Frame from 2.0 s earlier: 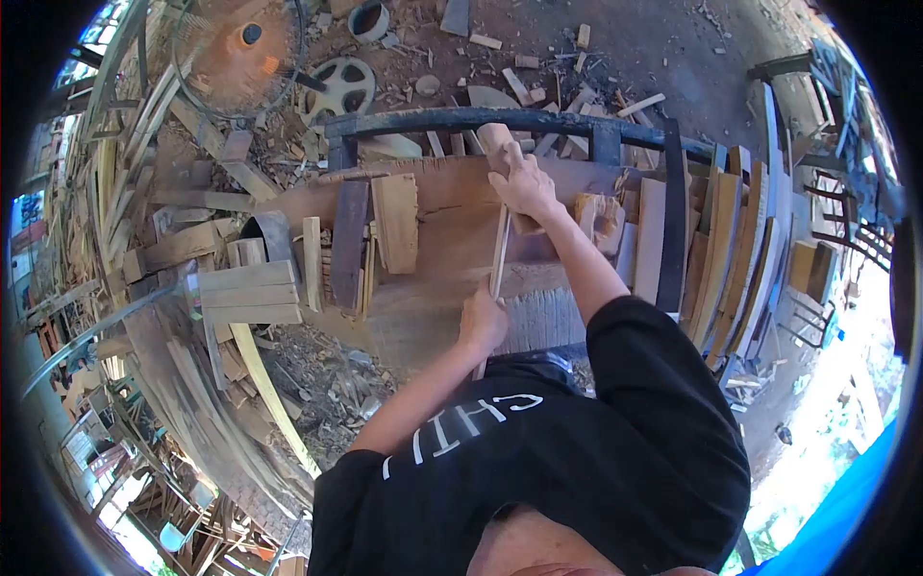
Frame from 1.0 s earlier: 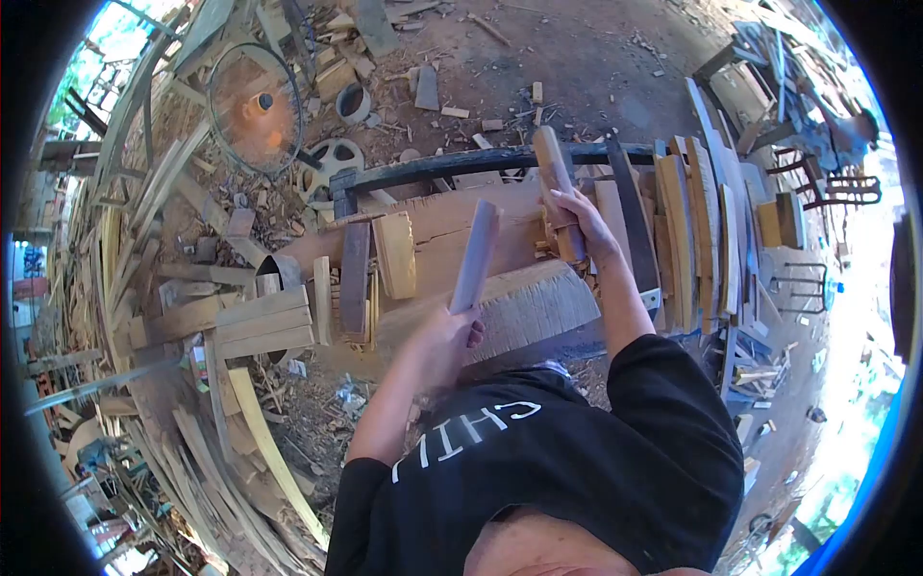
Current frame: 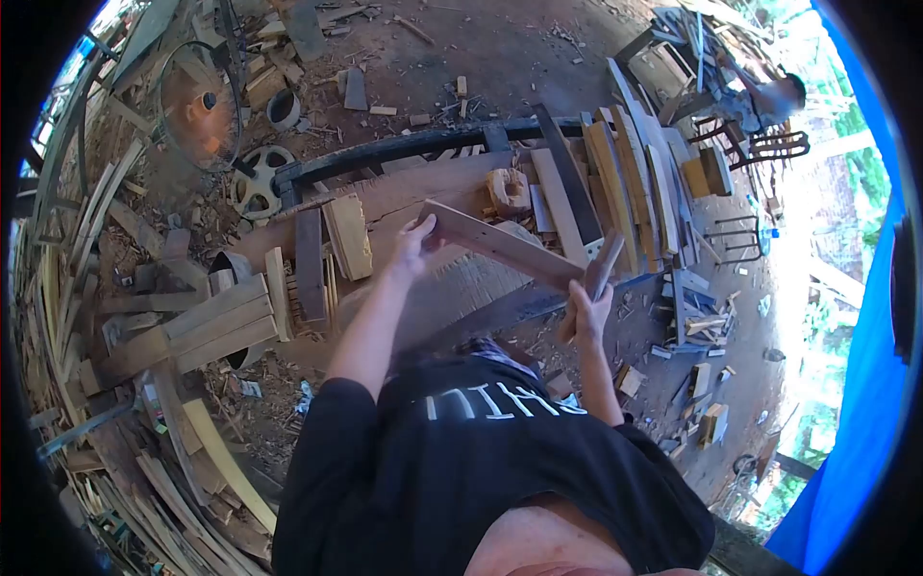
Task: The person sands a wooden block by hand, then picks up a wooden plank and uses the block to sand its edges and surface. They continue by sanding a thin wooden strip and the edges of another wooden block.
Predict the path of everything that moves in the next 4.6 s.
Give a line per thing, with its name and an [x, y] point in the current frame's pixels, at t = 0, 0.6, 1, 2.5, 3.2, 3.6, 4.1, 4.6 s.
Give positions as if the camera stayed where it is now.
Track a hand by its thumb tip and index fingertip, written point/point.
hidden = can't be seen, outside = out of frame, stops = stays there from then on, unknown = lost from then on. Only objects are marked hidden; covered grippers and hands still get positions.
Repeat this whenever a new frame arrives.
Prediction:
wooden sanding block: [593, 284] [513, 286] [520, 261] [435, 176] [431, 164] [433, 171] [440, 179] [437, 178]
thin wooden plank with small holes: [502, 248] [464, 242] [463, 248] [459, 248] [456, 243] [458, 247] stops
left hand: [437, 221]/[435, 220] [461, 209]/[458, 220] [458, 234]/[443, 215] [453, 228]/[439, 207] [453, 233]/[439, 216] [457, 235]/[441, 218] [458, 231]/[442, 208] [462, 233]/[447, 211]
right hand: [574, 284]/[592, 280] [494, 312]/[512, 287] [518, 261]/[511, 265] [428, 190]/[424, 164] [423, 175]/[422, 151] [427, 183]/[426, 155] stops

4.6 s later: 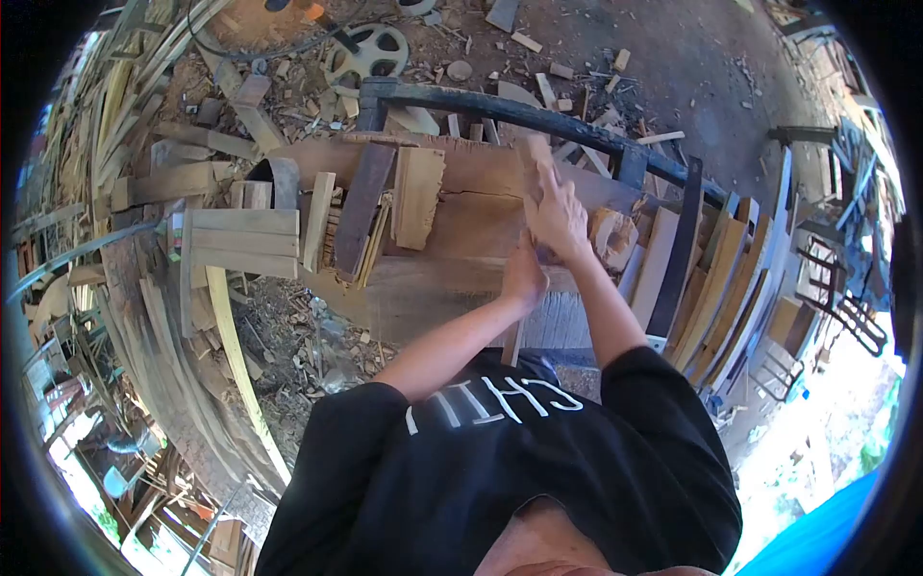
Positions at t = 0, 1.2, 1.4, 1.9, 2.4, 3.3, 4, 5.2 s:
wooden sanding block: [544, 194] [544, 179] [539, 188] [543, 196] [545, 166] [545, 186] [541, 169] [539, 170]
right hand: [529, 200]/[544, 165] [530, 187]/[543, 154] [528, 202]/[537, 165] [530, 214]/[537, 180] [535, 172]/[542, 144] [534, 195]/[543, 163] [527, 173]/[534, 148] [531, 178]/[534, 149]

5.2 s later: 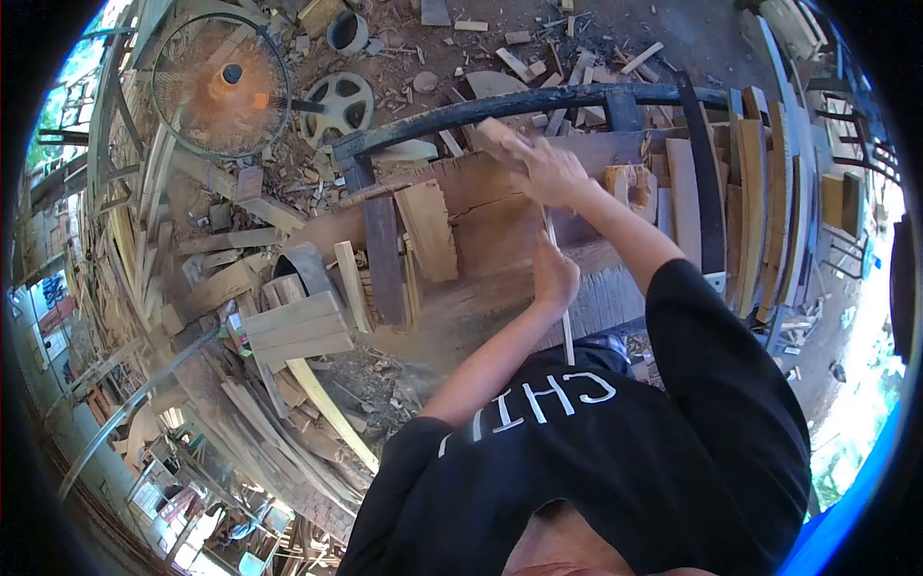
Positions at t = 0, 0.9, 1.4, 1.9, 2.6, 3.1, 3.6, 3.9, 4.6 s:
wooden sanding block: [526, 161] [535, 195] [530, 170] [524, 158] [532, 170] [532, 166] [545, 196] [527, 164] [531, 157]
right hand: [522, 173]/[512, 144] [532, 210]/[523, 176] [525, 183]/[519, 148] [521, 168]/[515, 135] [528, 190]/[518, 156] [528, 183]/[519, 151] [544, 210]/[529, 177] [526, 179]/[516, 146] [522, 168]/[515, 139]

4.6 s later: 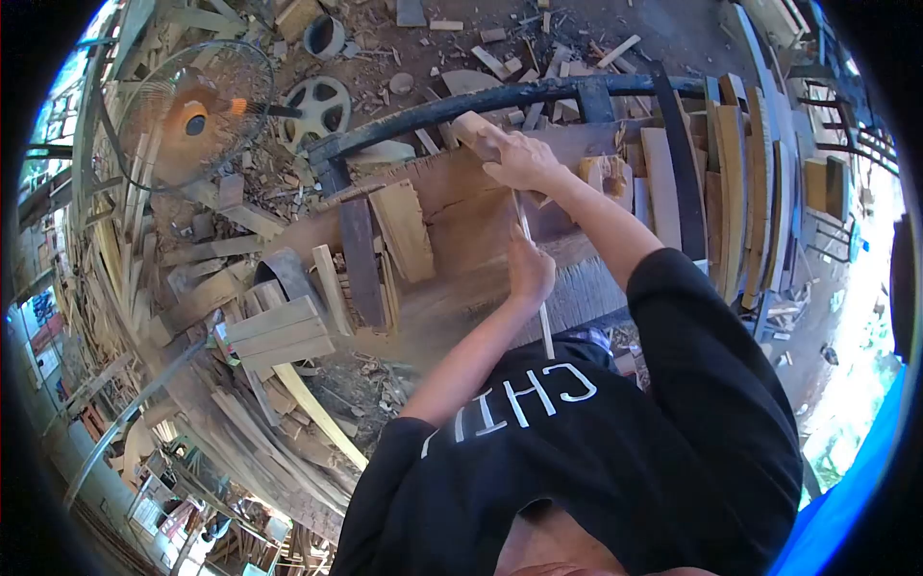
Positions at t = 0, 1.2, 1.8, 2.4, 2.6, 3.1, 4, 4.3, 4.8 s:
wooden sanding block: [502, 153] [497, 155] [529, 187] [620, 242] [624, 242] [629, 246] [625, 247] [625, 247] [631, 237]
thin wooden plank with small holes: [535, 266] [534, 267] [534, 265] [518, 263] [518, 259] [504, 297] [530, 356] [498, 320] [544, 268]
left hand: [534, 255]/[518, 220] [533, 255]/[512, 217] [543, 245]/[526, 208] [533, 237]/[520, 219] [532, 232]/[531, 218] [452, 236]/[515, 219] [505, 327]/[485, 302] [462, 334]/[431, 324] [563, 336]/[571, 329]
right hand: [493, 163]/[486, 135] [489, 167]/[479, 135] [525, 200]/[520, 163] [611, 265]/[636, 213] [612, 264]/[639, 216] [616, 260]/[640, 215] [611, 263]/[637, 217] [612, 263]/[636, 217] [621, 249]/[638, 213]

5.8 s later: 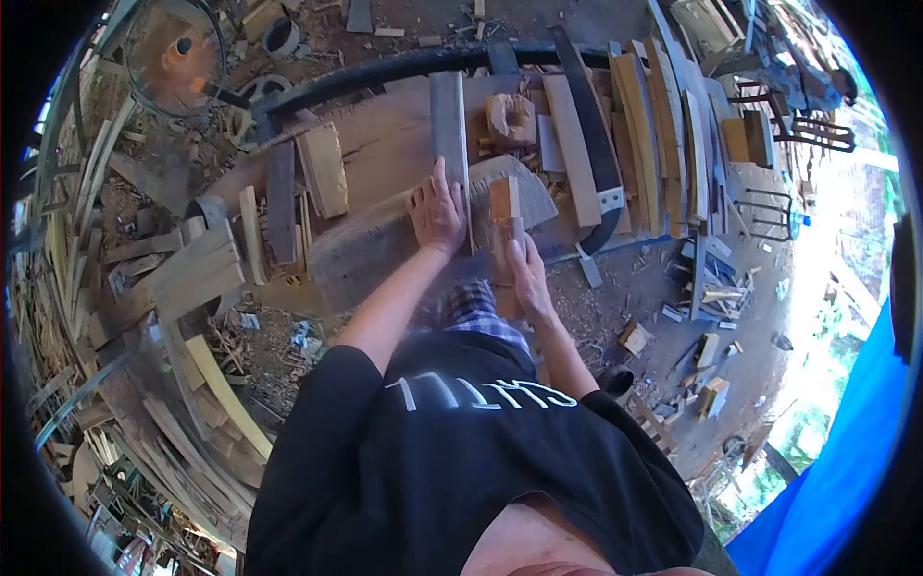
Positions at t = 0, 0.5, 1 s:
wooden sanding block: [509, 242] [508, 261] [456, 225]
thin wooden plank with small holes: [451, 158] [442, 164] [425, 175]
left hand: [458, 187]/[436, 158] [437, 167]/[424, 157] [424, 184]/[455, 177]
right hand: [511, 244]/[509, 229] [510, 261]/[511, 239] [454, 244]/[468, 196]

